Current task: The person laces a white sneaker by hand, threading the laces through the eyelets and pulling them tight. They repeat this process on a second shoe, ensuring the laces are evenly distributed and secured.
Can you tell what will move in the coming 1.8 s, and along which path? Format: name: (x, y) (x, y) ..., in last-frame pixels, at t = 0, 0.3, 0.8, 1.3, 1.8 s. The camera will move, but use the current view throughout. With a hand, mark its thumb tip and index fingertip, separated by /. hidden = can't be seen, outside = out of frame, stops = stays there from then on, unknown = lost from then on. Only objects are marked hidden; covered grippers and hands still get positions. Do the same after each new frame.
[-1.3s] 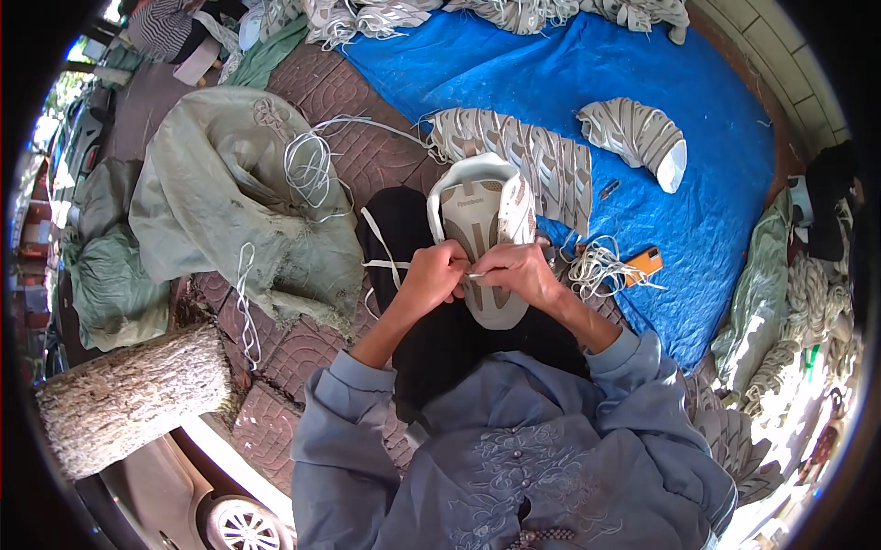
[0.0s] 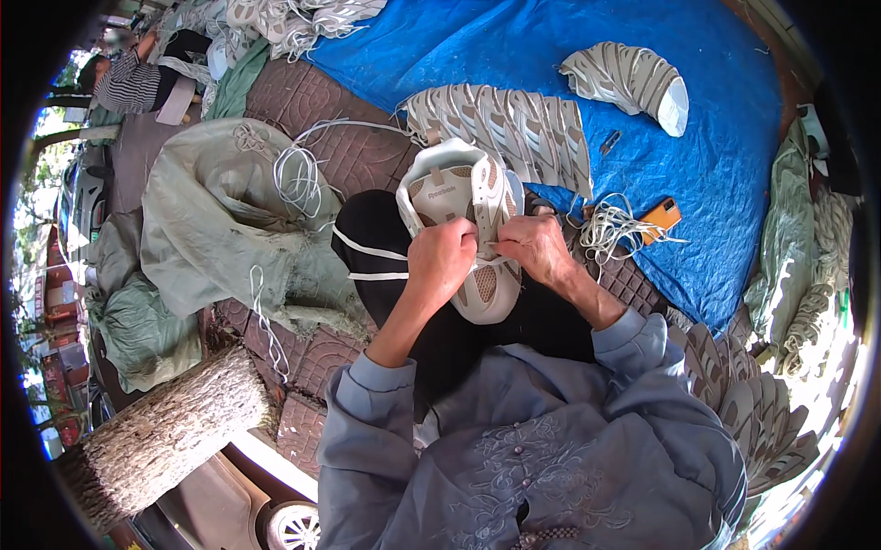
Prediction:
white flat shoelace: (383, 256) (388, 255) (379, 253) (394, 238) (450, 236)
left hand: (468, 234)/(469, 232) (480, 236)/(480, 236) (476, 237)/(474, 240) (349, 197)/(353, 192) (205, 263)/(201, 268)
right hand: (499, 251)/(501, 250) (498, 248)/(504, 246) (495, 249)/(497, 241) (478, 250)/(480, 237) (664, 68)/(653, 65)

